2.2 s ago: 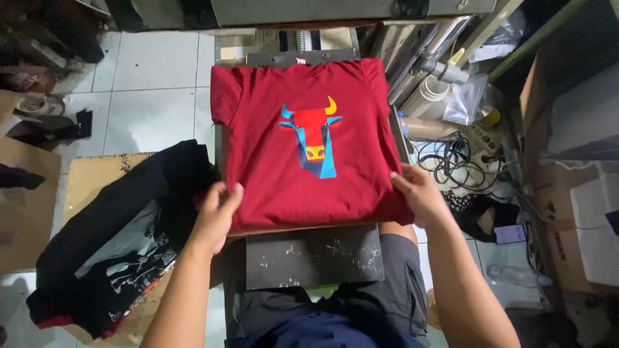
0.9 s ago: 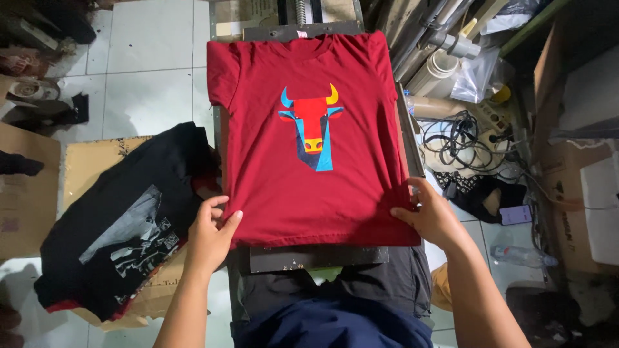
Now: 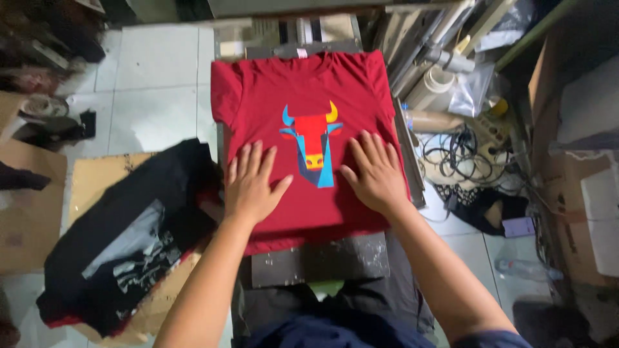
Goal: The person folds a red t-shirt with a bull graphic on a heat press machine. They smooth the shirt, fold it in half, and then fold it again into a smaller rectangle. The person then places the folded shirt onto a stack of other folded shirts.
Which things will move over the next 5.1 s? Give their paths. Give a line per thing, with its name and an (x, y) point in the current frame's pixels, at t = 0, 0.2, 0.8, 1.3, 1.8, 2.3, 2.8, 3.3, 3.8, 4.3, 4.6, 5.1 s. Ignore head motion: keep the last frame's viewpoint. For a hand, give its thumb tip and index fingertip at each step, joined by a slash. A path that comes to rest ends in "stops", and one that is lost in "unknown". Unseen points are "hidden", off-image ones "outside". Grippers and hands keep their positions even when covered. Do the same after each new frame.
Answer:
red t-shirt with bull graphic: (309, 151) (311, 151) (309, 151) (311, 153) (310, 152) (310, 151) (309, 152) (311, 153) (310, 152) (310, 125) (309, 115) (308, 108)
heat press sliding lower platen: (312, 164) (312, 164) (312, 164) (312, 164) (312, 164) (312, 164) (312, 164) (311, 165) (311, 163) (312, 138) (311, 128) (310, 120)
left hand: (290, 178)/(272, 148) (281, 175)/(251, 144) (286, 158)/(263, 131) (297, 150)/(273, 120) (296, 150)/(273, 121) (302, 202)/(286, 167) (268, 237)/(258, 200) (250, 238)/(236, 207) (255, 238)/(238, 206) (256, 205)/(238, 174) (256, 191)/(238, 160) (254, 180)/(238, 150)
right hand: (342, 169)/(352, 141) (345, 168)/(363, 138) (346, 149)/(362, 122) (334, 131)/(357, 105) (333, 157)/(342, 127) (339, 189)/(350, 156) (376, 214)/(384, 181) (389, 225)/(400, 191) (389, 223)/(399, 193) (386, 193)/(394, 159) (385, 178)/(394, 144) (379, 170)/(390, 137)

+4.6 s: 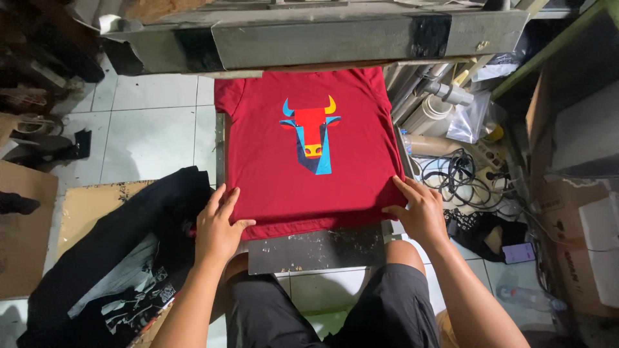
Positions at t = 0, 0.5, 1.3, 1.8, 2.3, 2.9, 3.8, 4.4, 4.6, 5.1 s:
red t-shirt with bull graphic: (310, 145) (309, 140) (312, 152) (309, 153) (310, 155) (310, 152) (306, 157) (307, 154) (309, 154) (318, 157)
heat press sliding lower platen: (312, 158) (311, 152) (313, 172) stops
left hand: (255, 223)/(237, 191) (254, 211)/(237, 180) (315, 199)/(300, 170) (283, 220)/(268, 198) (288, 210)/(273, 184) (235, 207)/(224, 204) (297, 192)/(291, 167) (313, 210)/(297, 181) (286, 208)/(270, 184) (299, 218)/(286, 189)
right hand: (387, 209)/(396, 175) (381, 202)/(393, 169) (326, 195)/(341, 163) (352, 212)/(365, 187) (341, 204)/(350, 172) (399, 189)/(406, 187) (318, 196)/(325, 168) (320, 209)/(330, 177) (351, 207)/(364, 178) (333, 216)/(342, 185)

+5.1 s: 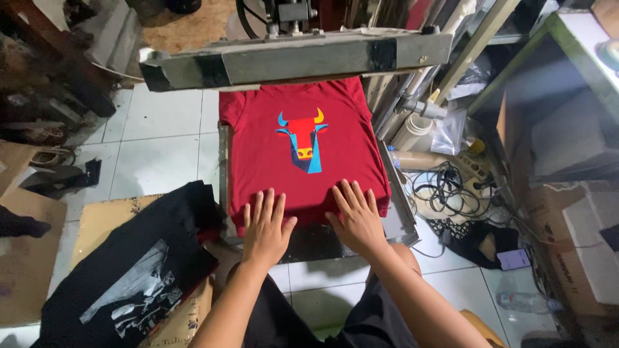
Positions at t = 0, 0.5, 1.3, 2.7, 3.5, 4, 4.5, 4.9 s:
red t-shirt with bull graphic: (305, 151) (303, 151) (231, 187) stops
heat press upper platen with cloth-wrapped handle: (298, 56) (298, 56) (298, 56) outside outside (288, 68) (300, 117) (300, 121)
left hand: (295, 219)/(283, 195) (293, 218)/(284, 196) (302, 115)/(290, 88) unknown
right hand: (326, 217)/(333, 188) (326, 217)/(331, 190) (332, 108)/(332, 73) unknown

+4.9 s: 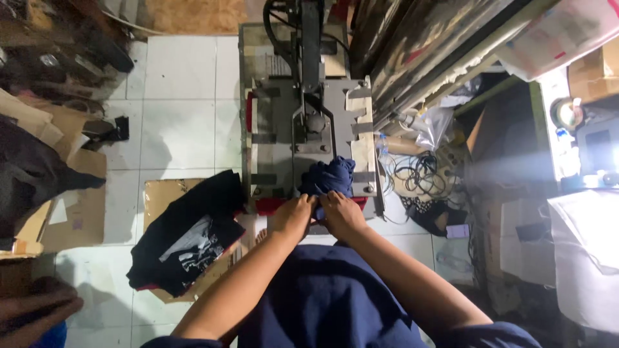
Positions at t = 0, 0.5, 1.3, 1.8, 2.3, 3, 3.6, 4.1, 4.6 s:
left hand: (312, 217)/(312, 202) (319, 197)/(313, 204) (314, 200)/(310, 205) (314, 217)/(312, 206) (305, 207)/(307, 201) (306, 214)/(308, 198) (304, 207)/(311, 199) (306, 210)/(312, 199) (310, 218)/(312, 197)

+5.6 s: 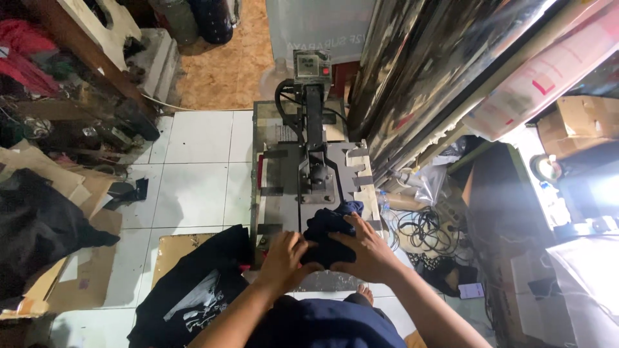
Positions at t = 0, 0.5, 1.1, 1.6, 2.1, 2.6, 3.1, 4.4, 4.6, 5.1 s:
red t-shirt with bull graphic: (274, 258) (274, 258) (274, 258) (274, 258) (274, 258) (274, 258) (274, 258) (315, 219) (315, 222) (316, 244)
heat press upper platen with cloth-wrapped handle: (315, 195) (316, 185) (321, 173) stops
heat press sliding lower platen: hidden (315, 242) (315, 242) (315, 242) (315, 242) (315, 242) (315, 242) (315, 223) (316, 226) (316, 247)
left hand: (323, 266)/(313, 244) (325, 187)/(315, 164) (321, 64)/(304, 47) (313, 65)/(295, 36) (287, 159)/(262, 124) (286, 220)/(268, 192) (300, 250)/(288, 232) (276, 242)/(262, 237) (275, 244)/(262, 240) (275, 275)/(261, 270)
right hand: (332, 268)/(330, 233) (348, 187)/(356, 165) (363, 61)/(371, 50) (366, 62)/(389, 27) (383, 143)/(417, 107) (379, 212)/(392, 191) (359, 246)/(363, 231) (354, 238)/(365, 234) (354, 242)/(365, 239) (355, 270)/(369, 263)

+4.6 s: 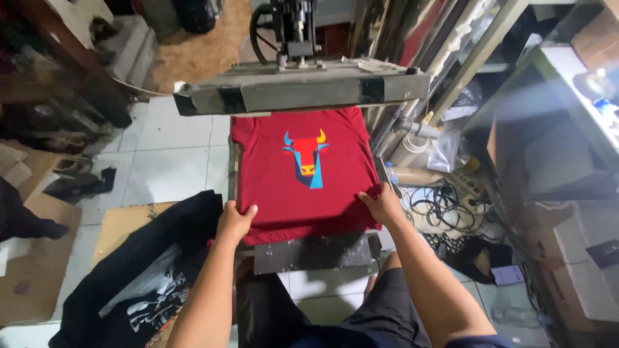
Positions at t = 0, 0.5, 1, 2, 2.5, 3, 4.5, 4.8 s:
red t-shirt with bull graphic: (307, 172) (309, 199) (310, 193) (311, 196) (311, 197) (311, 196) (310, 205) (307, 207)
heat press sliding lower platen: (309, 182) (310, 209) (311, 204) stops
left hand: (255, 206)/(238, 205) (254, 244)/(236, 242) (292, 217)/(282, 196) (246, 206)/(240, 208) (250, 213)/(241, 215) (248, 205)/(243, 208) (237, 199)/(235, 197) (231, 201)/(226, 197)
right hand: (361, 194)/(375, 193) (366, 230)/(384, 223) (334, 206)/(337, 183) (379, 193)/(379, 196) (375, 199)/(380, 199) (372, 194)/(376, 195) (381, 185)/(384, 181) (383, 190)/(388, 176)

